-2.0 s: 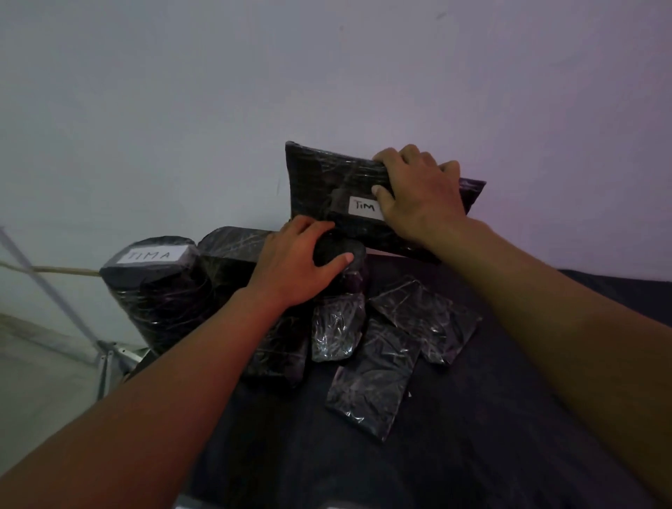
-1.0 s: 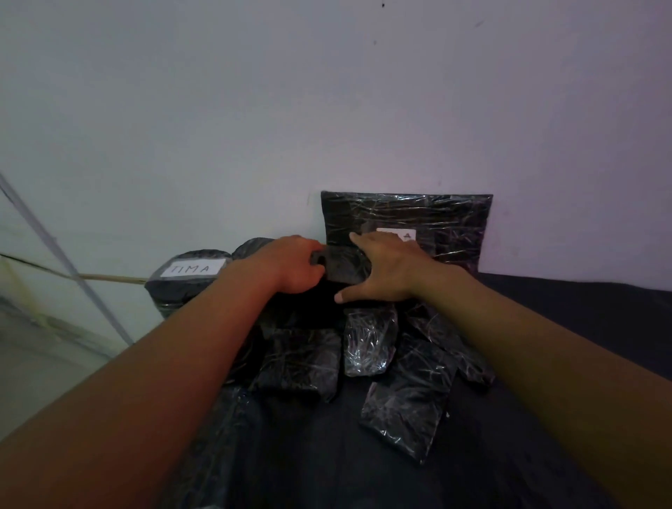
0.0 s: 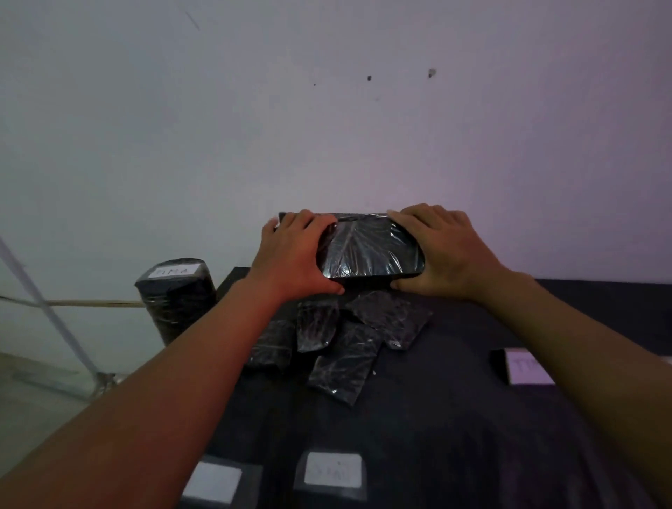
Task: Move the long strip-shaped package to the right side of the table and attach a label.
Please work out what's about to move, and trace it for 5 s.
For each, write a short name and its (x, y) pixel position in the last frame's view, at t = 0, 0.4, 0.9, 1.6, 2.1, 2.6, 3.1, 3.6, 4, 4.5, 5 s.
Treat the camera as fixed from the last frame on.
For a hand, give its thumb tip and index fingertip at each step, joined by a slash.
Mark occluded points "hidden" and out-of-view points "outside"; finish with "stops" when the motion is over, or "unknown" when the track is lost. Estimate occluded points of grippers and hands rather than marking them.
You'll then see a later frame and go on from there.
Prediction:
long black wrapped box: (362, 248) (453, 337) (553, 465) stops
white TIM B label on clear tape: (210, 482) (210, 482) (210, 482) (210, 482) (210, 482) (210, 482) (208, 457) (214, 449) (278, 379) (447, 369) (575, 441)
left hand: (344, 294)/(333, 220) (446, 392)/(427, 291) outside/(493, 399) (455, 468)/(416, 393) (218, 508)/(201, 437) (196, 501)/(191, 463) (178, 464)/(168, 422) (212, 417)/(245, 441) (265, 372)/(269, 369) (417, 360)/(411, 360) (535, 418)/(525, 391)
right hand: (392, 286)/(391, 215) (459, 385)/(456, 287) outside/(546, 397) (481, 483)/(464, 387) (233, 496)/(237, 417) (196, 500)/(217, 437) (210, 472)/(204, 442) (220, 441)/(204, 452) (314, 389)/(304, 353) (483, 383)/(480, 356) (618, 442)/(608, 386)

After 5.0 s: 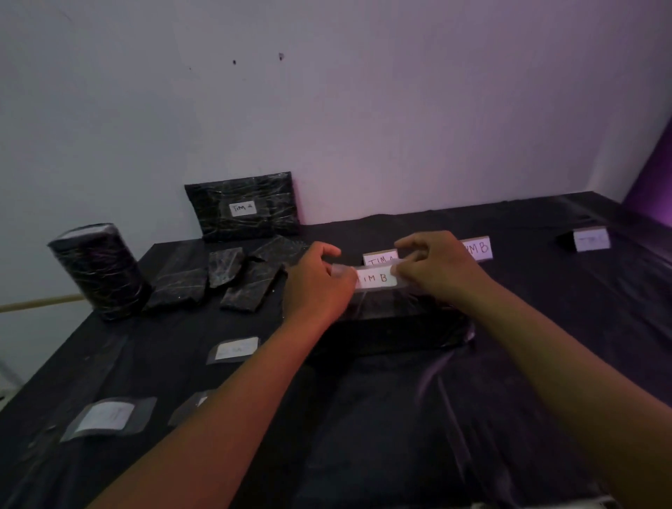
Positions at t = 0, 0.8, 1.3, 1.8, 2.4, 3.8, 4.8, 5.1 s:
white TIM B label on clear tape: (374, 278) (373, 295) stops
left hand: (348, 268)/(342, 254) (352, 285)/(345, 265) (358, 279)/(338, 274) (341, 277)/(342, 280) (354, 274)/(342, 280) (360, 272)/(343, 283) (352, 288)/(303, 270) (344, 283)/(285, 279)
right hand: (392, 270)/(392, 244) (400, 279)/(408, 250) (391, 278)/(419, 266) (406, 276)/(416, 266) (396, 272)/(420, 267) (404, 271)/(418, 268) (396, 282)/(414, 264) (400, 278)/(432, 263)

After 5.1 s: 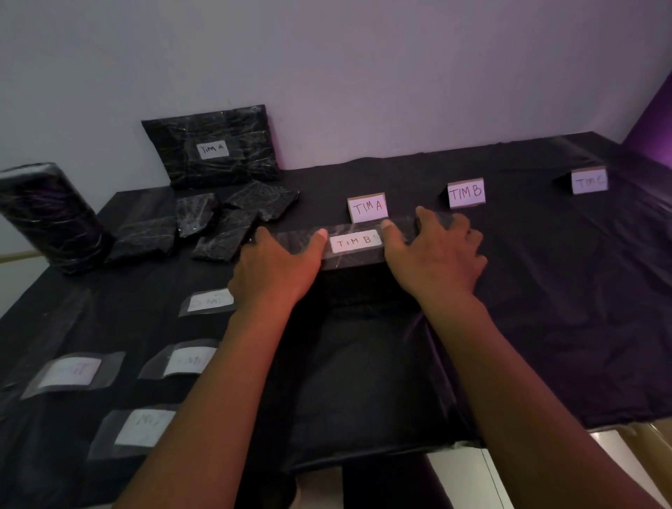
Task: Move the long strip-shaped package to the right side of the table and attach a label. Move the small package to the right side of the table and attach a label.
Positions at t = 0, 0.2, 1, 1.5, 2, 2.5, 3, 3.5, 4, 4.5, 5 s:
long black wrapped box: (357, 257) (359, 244) (359, 241) (359, 240) (360, 236) (361, 235) (303, 188) (198, 137) (171, 168) (176, 180) (179, 185)
white TIM B label on clear tape: (355, 241) (355, 233) (354, 237) (353, 237) (352, 233) (350, 233) (295, 186) (194, 135) (167, 159) (167, 168) (168, 169)
left hand: (324, 227)/(260, 224) (339, 223)/(255, 204) (297, 223)/(258, 211) (331, 250)/(251, 205) (287, 238)/(251, 204) (274, 234)/(254, 207) (224, 172)/(171, 141) (125, 137)/(106, 118) (134, 154)/(135, 151) (146, 184)/(147, 177) (126, 239)/(129, 225)
right hand: (386, 220)/(421, 204) (366, 224)/(422, 191) (391, 213)/(418, 199) (359, 245)/(425, 195) (409, 227)/(420, 195) (336, 284)/(345, 188) (283, 230)/(292, 147) (180, 169)/(189, 105) (154, 187)/(162, 140) (161, 185)/(163, 172) (147, 259)/(147, 215)

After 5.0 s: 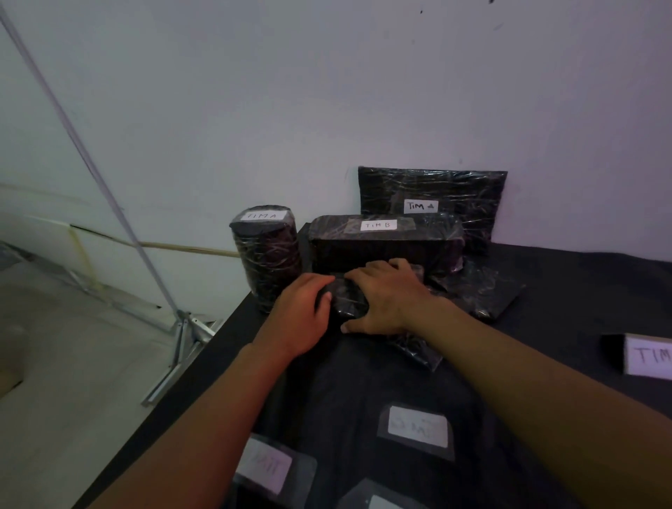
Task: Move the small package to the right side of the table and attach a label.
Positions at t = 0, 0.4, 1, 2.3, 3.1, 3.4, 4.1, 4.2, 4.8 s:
small rectangular black package: (350, 298) (357, 304) (564, 440) (661, 507) stops
white bold TIM B label on clear tape: (262, 465) (262, 465) (262, 465) (262, 465) (285, 449) (310, 435) (469, 396) (533, 406) outside
left hand: (325, 297)/(329, 280) (331, 302)/(326, 275) (543, 441)/(509, 365) (292, 490)/(287, 429) (267, 483)/(250, 415) (278, 442)/(281, 422) (424, 392)/(426, 390) (486, 403)/(481, 397) (637, 458)/(641, 456)
right hand: (341, 328)/(345, 272) (354, 341)/(355, 275) outside/(567, 387) (315, 484)/(316, 432) (275, 449)/(277, 439) (293, 426)/(292, 425) (510, 413)/(505, 422) (575, 426)/(570, 438) outside

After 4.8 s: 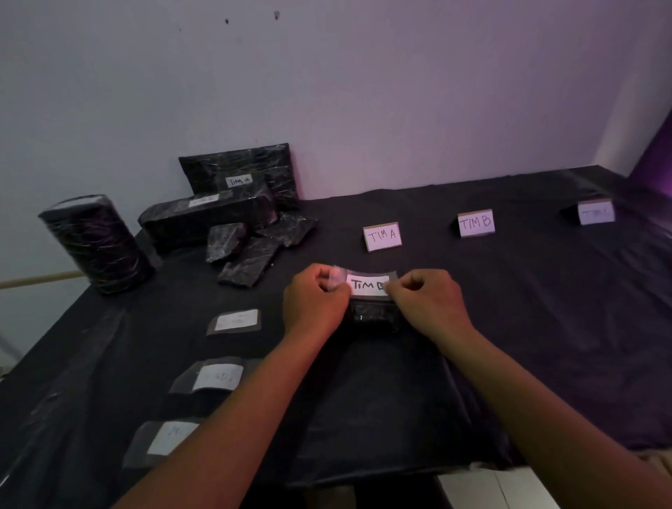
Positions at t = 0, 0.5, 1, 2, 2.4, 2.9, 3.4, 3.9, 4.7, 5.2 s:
small rectangular black package: (373, 306) (368, 303) (366, 292) (358, 273) (353, 266) (349, 264) (355, 269) (356, 271) (358, 276) (359, 280)
white bold TIM B label on clear tape: (369, 285) (366, 293) (370, 288) (361, 267) (355, 259) (353, 258) (358, 265) (359, 268) (361, 271) (364, 274)
left hand: (344, 278)/(343, 275) (347, 283)/(338, 278) (365, 278)/(344, 273) (337, 253)/(348, 251) (330, 248)/(341, 245) (326, 246)/(338, 245) (333, 251)/(339, 246) (329, 250)/(345, 262) (327, 256)/(352, 266) (341, 272)/(352, 268)
right hand: (387, 281)/(389, 293) (381, 288)/(390, 294) (390, 283)/(388, 268) (391, 249)/(365, 266) (374, 240)/(362, 266) (364, 257)/(355, 263) (375, 240)/(363, 256) (375, 243)/(365, 257) (379, 247)/(366, 261) (376, 253)/(362, 269)

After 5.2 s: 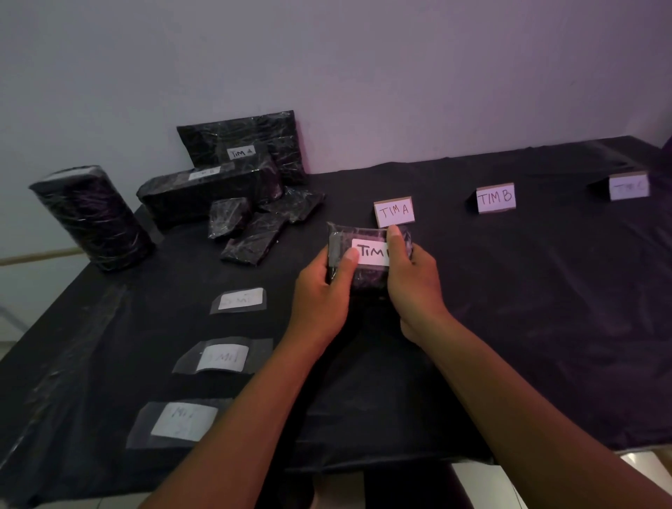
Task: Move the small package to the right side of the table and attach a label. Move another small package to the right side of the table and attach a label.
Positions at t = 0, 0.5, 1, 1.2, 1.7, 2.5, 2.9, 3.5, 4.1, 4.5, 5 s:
small rectangular black package: (370, 258) (360, 260) (325, 260) (285, 260) (204, 266) (172, 244) stops
white bold TIM B label on clear tape: (375, 252) (366, 255) (332, 252) (289, 252) (206, 258) (170, 237) stops
small shiny black lumpy package: (228, 216) (228, 216) (228, 216) (228, 216) (228, 216) (228, 216) (228, 216) (228, 218) (241, 172) (324, 207) (379, 269)
left hand: (351, 250)/(363, 245) (345, 229)/(354, 252) (279, 229)/(316, 249) (235, 228)/(272, 247) (159, 236)/(194, 252) (135, 274)/(134, 259) (153, 262)/(142, 250) (189, 248)/(183, 236) (215, 194)/(206, 171) (277, 185)/(284, 173) (347, 266)/(348, 247)
right hand: (390, 229)/(374, 246) (381, 227)/(373, 247) (364, 222)/(339, 247) (298, 232)/(325, 205) (196, 308)/(196, 233) (169, 267)/(166, 224) (188, 259)/(186, 206) (223, 240)/(216, 202) (244, 152)/(242, 165) (281, 209)/(322, 192) (377, 305)/(370, 233)

